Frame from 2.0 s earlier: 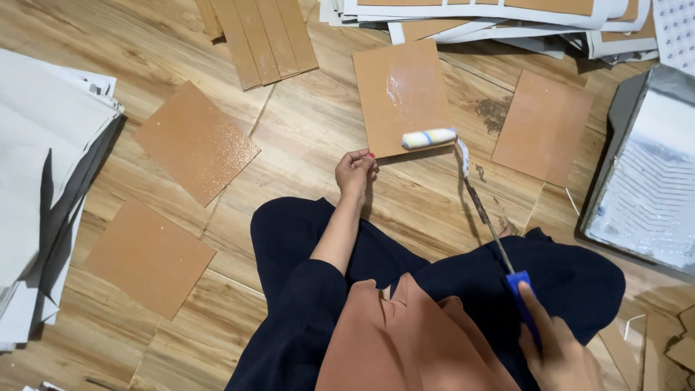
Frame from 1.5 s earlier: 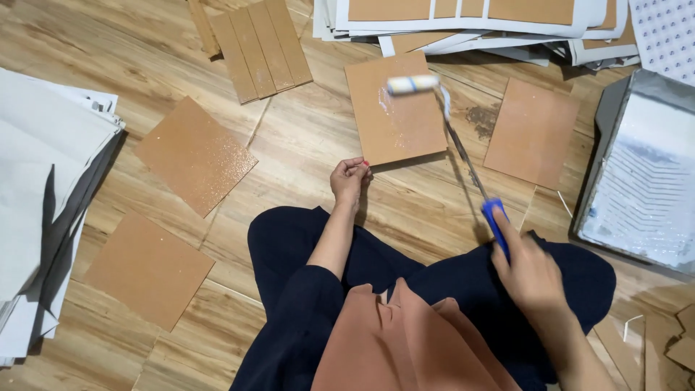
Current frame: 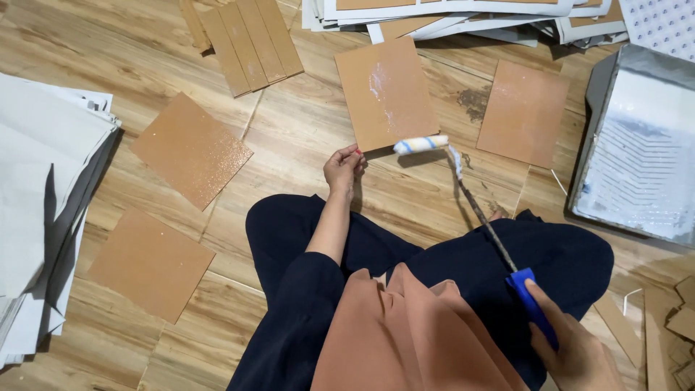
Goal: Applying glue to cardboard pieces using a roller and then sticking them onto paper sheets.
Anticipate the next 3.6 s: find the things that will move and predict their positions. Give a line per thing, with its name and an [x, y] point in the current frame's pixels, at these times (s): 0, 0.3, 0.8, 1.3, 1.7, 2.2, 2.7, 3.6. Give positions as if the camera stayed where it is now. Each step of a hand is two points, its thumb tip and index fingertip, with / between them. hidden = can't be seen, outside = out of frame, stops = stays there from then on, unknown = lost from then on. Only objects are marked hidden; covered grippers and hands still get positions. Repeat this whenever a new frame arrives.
paint roller with blue handle: [476, 209] [434, 165] [409, 128] [416, 151] [408, 138] [419, 168] [451, 217] [477, 205]
left hand: [358, 153]/[357, 147] [359, 153]/[357, 148] [361, 155]/[357, 148] [358, 153]/[356, 149] [324, 154]/[325, 152] [309, 166]/[314, 156] [314, 166]/[316, 155] [360, 156]/[358, 149]
right hand: [534, 330]/[533, 280] [478, 260]/[474, 217] [452, 217]/[442, 181] [464, 250]/[459, 205] [446, 224]/[444, 188] [469, 266]/[458, 221] [510, 334]/[506, 282] [516, 312]/[516, 268]

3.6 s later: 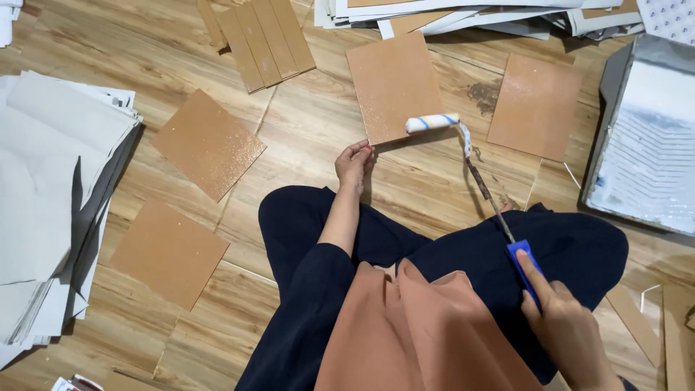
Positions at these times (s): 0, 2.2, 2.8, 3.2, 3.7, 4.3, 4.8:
paint roller with blue handle: [485, 193] hidden hidden [640, 300] [683, 209] [658, 178] hidden
glue-coated brown cardboard piece: [396, 88] [133, 174] outside [230, 259] stops
left hand: [369, 148]/[367, 142] [147, 261]/[146, 256] outside outside unknown
right hand: [525, 299]/[524, 255] [553, 214]/[571, 201] [504, 203]/[515, 186] [554, 250]/[574, 237] [626, 286]/[662, 273] [624, 198]/[641, 183] [423, 99]/[436, 101]

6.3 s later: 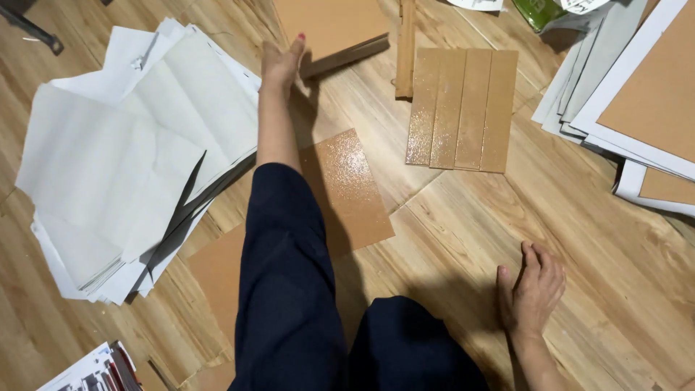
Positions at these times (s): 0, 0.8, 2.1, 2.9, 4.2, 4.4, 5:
long white paper sheet: [109, 174] [119, 175] [537, 293] [531, 289] [530, 289] [530, 289] [530, 273]
left hand: [295, 29]/[267, 39] [180, 224]/[141, 194] [519, 356]/[523, 316] [487, 341]/[495, 293] outside/[676, 344] [692, 375]/[686, 349] outside/[670, 361]
right hand: [506, 267]/[529, 245] [373, 244]/[381, 220] [666, 339]/[681, 336] [591, 350]/[633, 330] outside outside outside

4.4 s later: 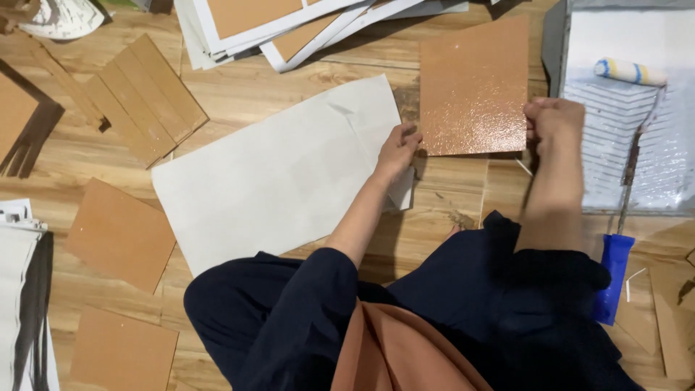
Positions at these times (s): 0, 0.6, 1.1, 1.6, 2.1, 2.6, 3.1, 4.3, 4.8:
glue-coated brown cardboard piece: [475, 89] [557, 70] [514, 60] [260, 171] [201, 189] [123, 170] [269, 164] [290, 160] [285, 161]
long white paper sheet: [285, 174] [300, 161] [339, 150] [339, 150] [339, 150] [353, 141] [349, 153] [364, 138] [365, 139]
left hand: [415, 137]/[410, 123] [416, 186]/[398, 140] [357, 148]/[354, 135] [302, 171]/[313, 169] [222, 199]/[232, 191] [138, 212]/[141, 211] [239, 194]/[241, 191] [218, 126]/[223, 144] [216, 130]/[215, 134]
right hand: [524, 111]/[526, 106] [615, 98]/[623, 91] [584, 85]/[590, 71] [331, 189]/[330, 195] [276, 249]/[279, 211] [394, 170]/[406, 143] [346, 149]/[351, 148] [344, 161]/[343, 161] [341, 163]/[342, 163]

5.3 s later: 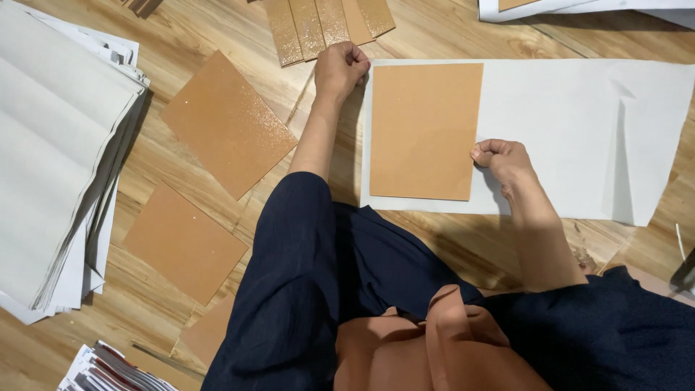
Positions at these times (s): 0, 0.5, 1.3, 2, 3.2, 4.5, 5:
left hand: [364, 66]/[364, 67] [364, 67]/[363, 67] [367, 168]/[369, 114] [372, 186]/[372, 118] stops

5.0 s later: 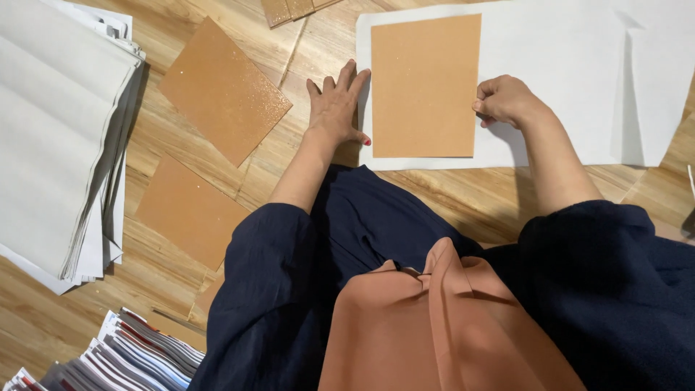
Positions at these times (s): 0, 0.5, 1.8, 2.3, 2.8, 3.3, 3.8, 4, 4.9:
left hand: [367, 147]/[366, 70] [368, 145]/[366, 69] [358, 67]/[360, 26] [358, 67]/[360, 26] [358, 68]/[360, 26] [359, 67]/[362, 26] [361, 67]/[355, 26] [366, 99]/[365, 53] [364, 154]/[366, 86]
right hand: [478, 105]/[483, 111] [474, 107]/[481, 108] [372, 35]/[378, 22] [376, 40]/[379, 25] [376, 41]/[379, 25] [377, 44]/[380, 26] [476, 86]/[492, 60] [502, 114]/[501, 103] [477, 130]/[474, 118]

